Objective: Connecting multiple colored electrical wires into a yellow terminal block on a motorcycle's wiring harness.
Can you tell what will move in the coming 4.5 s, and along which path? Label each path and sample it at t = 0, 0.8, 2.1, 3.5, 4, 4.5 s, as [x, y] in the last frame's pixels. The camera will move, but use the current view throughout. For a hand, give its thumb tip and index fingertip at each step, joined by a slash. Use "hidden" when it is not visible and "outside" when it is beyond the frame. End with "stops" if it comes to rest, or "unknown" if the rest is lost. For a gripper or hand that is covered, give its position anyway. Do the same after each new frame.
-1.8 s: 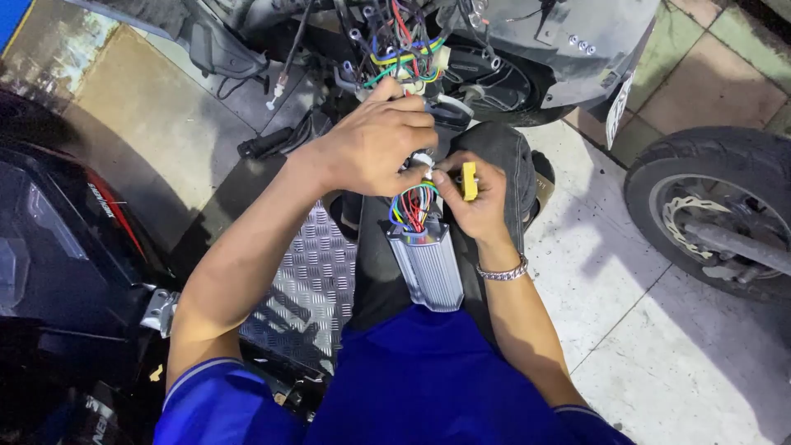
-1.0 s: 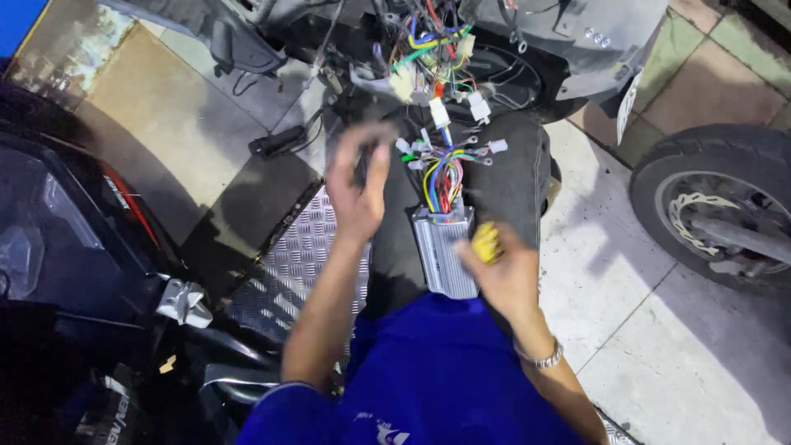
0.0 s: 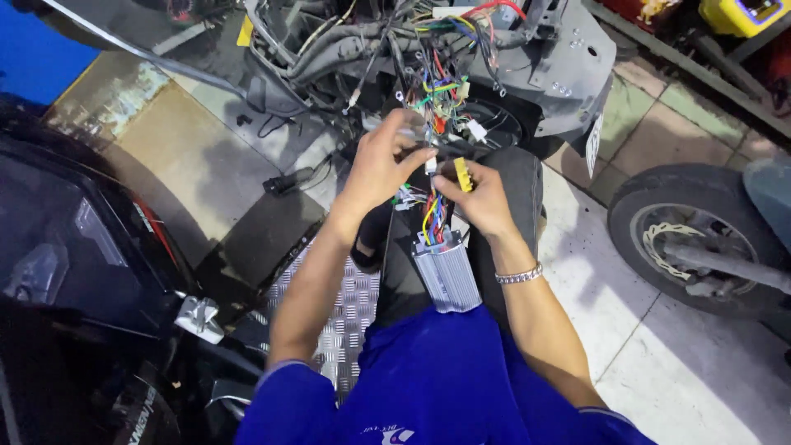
yellow terminal block: [463, 174] [469, 176] [470, 286] [658, 328] [591, 316] [711, 229]
silver finned controller with wires: [446, 274] [446, 274] [455, 271] [657, 319] [584, 319] [642, 272]
left hand: [430, 152]/[422, 122] [437, 170]/[434, 160] [501, 418]/[518, 410] [644, 235]/[655, 203] [592, 260]/[594, 246] [560, 172]/[571, 161]
right hand: [437, 183]/[443, 171] [443, 176]/[444, 180] [436, 292]/[474, 270] [627, 308]/[671, 317] [599, 323]/[598, 325] [696, 217]/[719, 215]

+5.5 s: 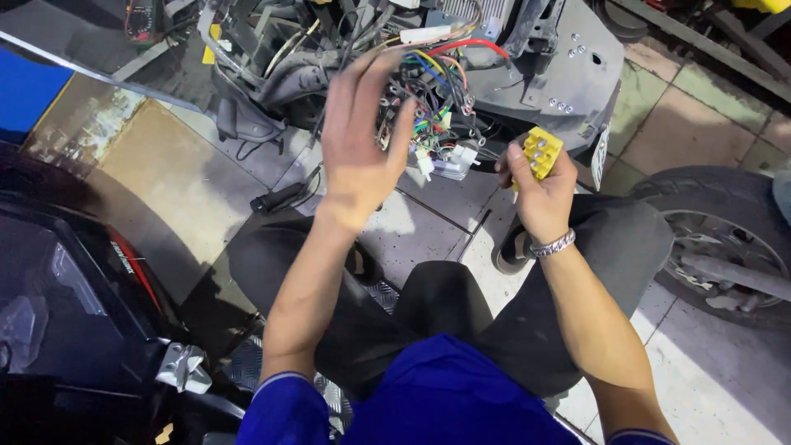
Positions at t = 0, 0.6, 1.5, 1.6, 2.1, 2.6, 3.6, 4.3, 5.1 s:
yellow terminal block: [538, 153] [516, 149] [572, 87] [564, 88] [562, 82] [567, 83] [482, 224] [462, 188] [470, 200]
green wire with ring terminal: hidden hidden hidden hidden [591, 53] [559, 87] [487, 161] [485, 159] [498, 160]
left hand: [414, 103]/[398, 55] [348, 34]/[357, 27] [441, 114]/[438, 39] [457, 135]/[447, 80] [462, 99]/[461, 79] [424, 75]/[455, 31] [474, 228]/[470, 225] [454, 208]/[450, 189] [462, 217]/[462, 196]
right hand: [514, 151]/[516, 148] [479, 147]/[503, 140] [527, 89]/[541, 72] [517, 98]/[527, 81] [540, 67]/[540, 62] [539, 100]/[544, 57] [489, 183]/[483, 162] [490, 181]/[480, 180] [491, 192]/[498, 176]

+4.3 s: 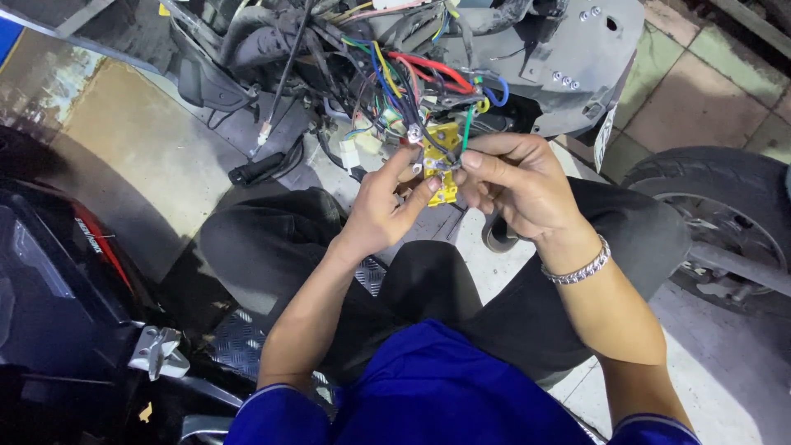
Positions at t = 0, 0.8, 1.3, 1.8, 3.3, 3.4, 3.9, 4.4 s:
yellow terminal block: [441, 162] [449, 175] [446, 170] [449, 172] [501, 144] [495, 150] [498, 151] [468, 149]
green wire with ring terminal: [467, 130] [482, 132] [473, 138] [477, 129] [510, 80] [509, 86] [513, 86] [472, 70]
black cable with yellow, blue and green leads: [379, 68] [379, 68] [379, 68] [379, 68] [354, 99] [352, 100] [342, 96] [329, 99]
left hand: [431, 184]/[428, 162] [439, 195]/[440, 171] [442, 192]/[441, 165] [443, 190]/[443, 168] [357, 106]/[357, 80] [347, 109]/[352, 88] [368, 110]/[364, 77] [391, 131]/[392, 106]
right hand: [471, 156]/[461, 154] [472, 168]/[481, 150] [467, 174]/[477, 152] [469, 166]/[483, 145] [522, 157]/[533, 137] [515, 163]/[523, 140] [523, 165]/[527, 138] [495, 155]/[470, 134]

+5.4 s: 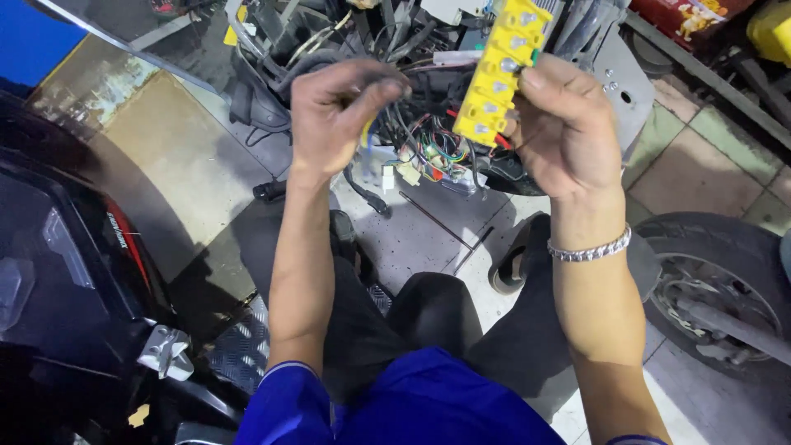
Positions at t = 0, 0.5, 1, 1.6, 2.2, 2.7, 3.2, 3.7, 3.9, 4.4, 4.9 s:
yellow terminal block: [502, 69] [549, 60] [531, 66] [529, 69] [540, 66] [541, 67] [504, 94] [495, 106] stops
green wire with ring terminal: [536, 57] [586, 46] [569, 56] [567, 60] [578, 57] [578, 57] [548, 80] [541, 91] [537, 91] [532, 99] [537, 85]
black cable with yellow, blue and green leads: [368, 126] [406, 135] [374, 124] [432, 98] [441, 92] [436, 97] [394, 145] [396, 165] [397, 166] [412, 163] [442, 139]
left hand: [399, 91]/[403, 84] [416, 151]/[420, 113] [425, 101]/[420, 98] [381, 122]/[386, 74] [423, 105]/[425, 86] [421, 101]/[419, 80] [454, 87]/[457, 70] [468, 114]/[456, 118] [467, 112]/[459, 115] [459, 106]/[452, 116] [460, 95]/[461, 86]
right hand: [533, 80]/[515, 69] [583, 73]/[566, 67] [563, 80]/[543, 64] [562, 83]/[549, 76] [575, 81]/[562, 74] [573, 82]/[555, 66] [522, 106]/[530, 104] [510, 124]/[520, 109] [506, 128]/[517, 106] [506, 132]/[520, 107] [525, 99]/[521, 109]

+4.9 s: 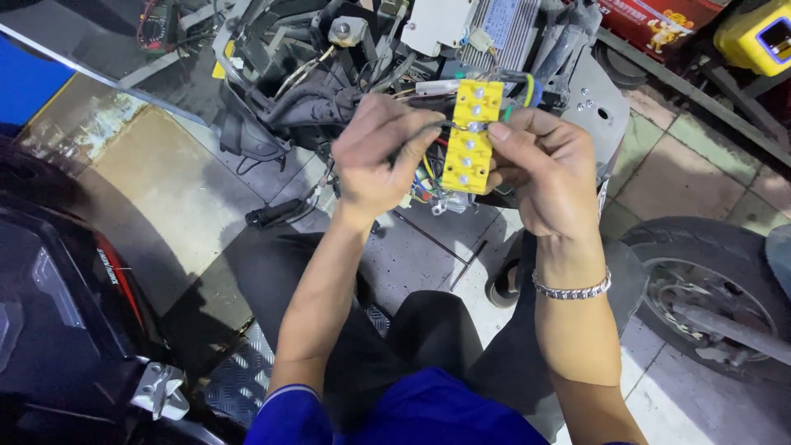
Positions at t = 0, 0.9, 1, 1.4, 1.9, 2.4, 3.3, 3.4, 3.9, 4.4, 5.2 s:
yellow terminal block: [472, 136] [466, 148] [463, 150] [475, 148] [490, 149] [490, 154] [499, 158] [502, 158] [501, 152] [493, 157] [496, 162]
green wire with ring terminal: [508, 112] [499, 122] [497, 125] [512, 123] [529, 124] [530, 132] [539, 142] [540, 143] [540, 134] [533, 136] hidden
black cable with yellow, blue and green leads: [424, 167] [401, 121] [398, 120] [408, 129] [420, 152] [447, 151] [432, 115] [434, 115] [427, 112] [415, 115] [415, 116]
small silver nut: hidden hidden hidden hidden hidden hidden [588, 158] [592, 162] [502, 151] [484, 153] [488, 159]
left hand: [438, 126]/[438, 119] [426, 147]/[448, 120] [428, 144]/[445, 119] [432, 157]/[454, 135] [460, 152]/[465, 138] [484, 162]/[475, 142] [494, 158]/[494, 144] [496, 157]/[494, 142] [494, 159]/[490, 140] [477, 155]/[486, 131] [482, 161]/[492, 140]
right hand: [499, 127]/[495, 135] [494, 134]/[486, 143] [492, 136]/[483, 147] [492, 138]/[497, 139] [495, 149]/[512, 125] [498, 157]/[519, 138] [590, 168]/[597, 155] [594, 168]/[602, 157] [512, 152]/[509, 155] [492, 153]/[492, 159] [502, 162]/[502, 165]

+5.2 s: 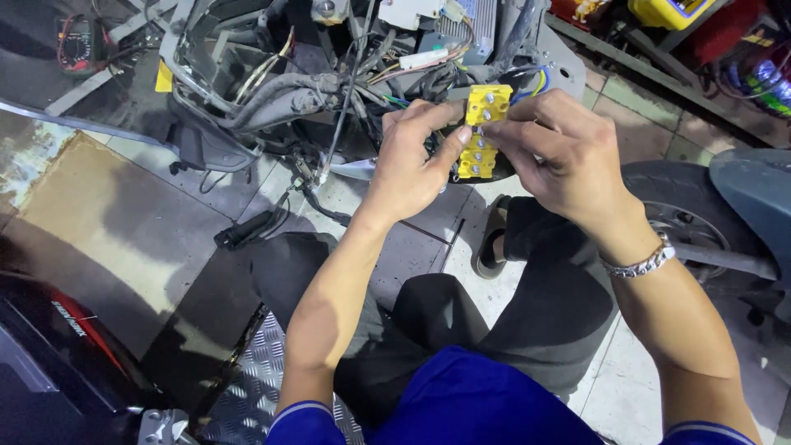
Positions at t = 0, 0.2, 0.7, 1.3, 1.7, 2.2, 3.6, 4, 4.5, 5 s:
yellow terminal block: [483, 131] [485, 133] [485, 134] [484, 134] [481, 133] [478, 136] [457, 159] [451, 159] [457, 147] [448, 131]
green wire with ring terminal: hidden hidden hidden hidden hidden hidden [488, 138] [483, 136] [490, 127] [480, 111]
black cable with yellow, blue and green leads: [393, 101] [397, 104] [397, 106] [398, 104] [396, 103] [392, 105] [404, 141] [406, 142] [406, 106] [406, 119]
small silver nut: [478, 130] [481, 133] [482, 133] [481, 134] [479, 132] [471, 134] [456, 161] [452, 160] [458, 146] [449, 128]
left hand: [471, 133]/[474, 110] [472, 134]/[476, 112] [473, 135]/[474, 113] [470, 136]/[474, 112] [462, 140]/[467, 111] [460, 141]/[462, 113] [381, 123]/[394, 106] [378, 118]/[384, 114] [378, 84]/[379, 66] [409, 128]/[416, 115]
right hand: [493, 130]/[494, 133] [491, 130]/[494, 128] [492, 129]/[496, 136] [488, 130]/[494, 129] [477, 139]/[498, 126] [492, 141]/[481, 135] [464, 196]/[465, 177] [459, 194]/[467, 190] [466, 181]/[473, 166] [460, 169]/[470, 146]

